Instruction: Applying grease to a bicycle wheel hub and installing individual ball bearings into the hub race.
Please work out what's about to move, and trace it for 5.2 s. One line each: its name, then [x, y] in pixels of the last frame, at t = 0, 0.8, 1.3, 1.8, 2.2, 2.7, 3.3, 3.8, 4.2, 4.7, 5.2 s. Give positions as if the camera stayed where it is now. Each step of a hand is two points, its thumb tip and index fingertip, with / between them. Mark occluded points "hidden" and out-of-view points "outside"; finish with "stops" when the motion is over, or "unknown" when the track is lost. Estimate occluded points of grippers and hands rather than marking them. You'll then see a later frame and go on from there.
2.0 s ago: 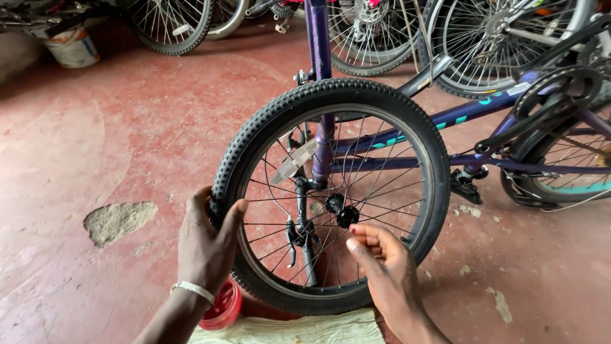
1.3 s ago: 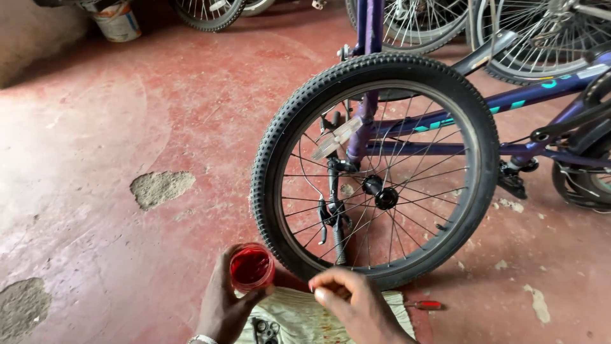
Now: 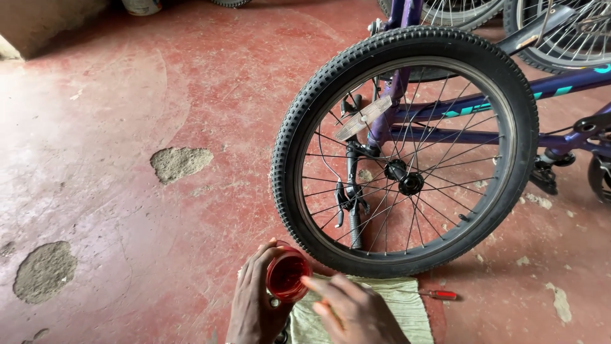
bicycle wheel with black tire: [405, 153] [405, 153] [405, 153] [402, 163] [399, 164] [395, 164] [393, 166] [409, 160] [412, 161] [377, 160] [377, 162]
jar of red grease: [287, 275] [288, 272] [297, 258] stops
left hand: [297, 295]/[279, 250] [293, 296]/[282, 248] [281, 273]/[247, 230] [290, 212]/[275, 202] [289, 213]/[271, 207] [287, 213]/[275, 210] [296, 243]/[280, 216] [316, 209]/[294, 170] [327, 231]/[321, 196] [311, 196]/[291, 149] [300, 238]/[280, 207]
right hand: [323, 306]/[309, 277] [300, 311]/[296, 287] [410, 229]/[415, 208] [408, 223]/[410, 194] [389, 228]/[408, 195] [411, 222]/[409, 203] [447, 215]/[465, 203] [469, 183]/[487, 171] [507, 156]/[497, 163] [486, 181]/[466, 198] [435, 206]/[438, 187]

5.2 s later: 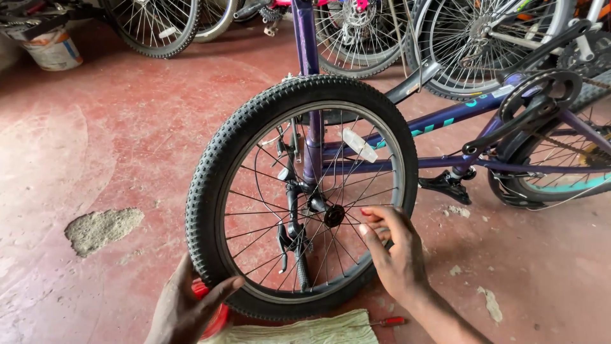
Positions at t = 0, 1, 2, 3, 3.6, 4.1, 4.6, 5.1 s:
bicycle wheel with black tire: [303, 199] [306, 196] [307, 195] [306, 197] [314, 189] stops
jar of red grease: [210, 311] [210, 311] [210, 311] [210, 311] [210, 311] [218, 329] [236, 324] [235, 321]
left hand: [241, 283]/[221, 254] [247, 284]/[229, 258] [246, 283]/[229, 251] [244, 284]/[227, 256] [242, 329]/[203, 265] outside/[210, 301] [256, 342]/[239, 292] outside/[236, 285]
right hand: [364, 230]/[363, 212] [353, 243]/[341, 220] [338, 264]/[340, 222] [323, 267]/[335, 220] [333, 269]/[320, 249] outside/[242, 325] outside/[257, 329] [296, 343]/[269, 317]

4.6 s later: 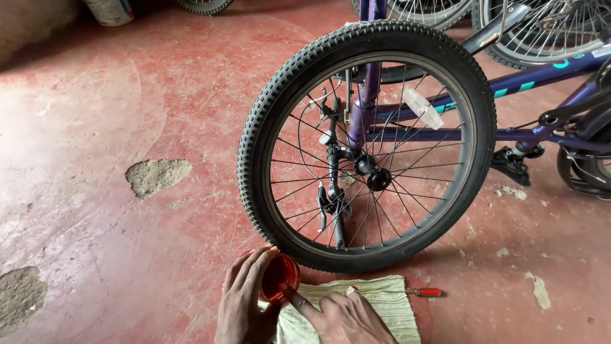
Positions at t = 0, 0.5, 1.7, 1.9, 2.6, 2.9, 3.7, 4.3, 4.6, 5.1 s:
jar of red grease: [277, 278] [276, 275] [279, 276] [272, 271] [252, 268] stops
small steel ball bearing: hidden hidden hidden hidden hidden hidden [369, 272] [381, 184] hidden hidden
left hand: [289, 299]/[275, 250] [283, 301]/[273, 244] [285, 297]/[284, 243] [284, 299]/[269, 239] [288, 291]/[280, 260] [297, 315]/[300, 297] [310, 311]/[310, 297] [262, 258]/[236, 215] [261, 262]/[235, 217] [260, 264]/[237, 218]
right hand: [317, 318]/[290, 287] [328, 305]/[303, 277] [299, 300]/[292, 293] [321, 302]/[314, 295] [372, 321]/[350, 304] [375, 322]/[344, 315] [372, 282]/[370, 278] [385, 214]/[383, 186] [371, 221]/[377, 188] [373, 227]/[375, 199]

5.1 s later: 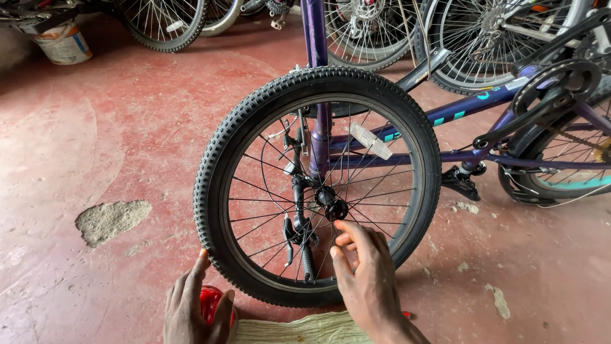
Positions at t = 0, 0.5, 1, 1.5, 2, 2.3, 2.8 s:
jar of red grease: [213, 307] [213, 307] [213, 307] [213, 307] [205, 318] [221, 320] [229, 326]
left hand: [229, 301]/[203, 254] [229, 302]/[202, 255] [230, 301]/[204, 255] [210, 296]/[186, 271] [237, 338]/[206, 288] [246, 337]/[227, 284] [260, 338]/[243, 287]
right hand: [337, 252]/[337, 224] [329, 259]/[337, 216] [331, 249]/[338, 214] [316, 264]/[308, 234] [260, 342]/[229, 314] [287, 328]/[264, 324] [281, 326]/[263, 322]

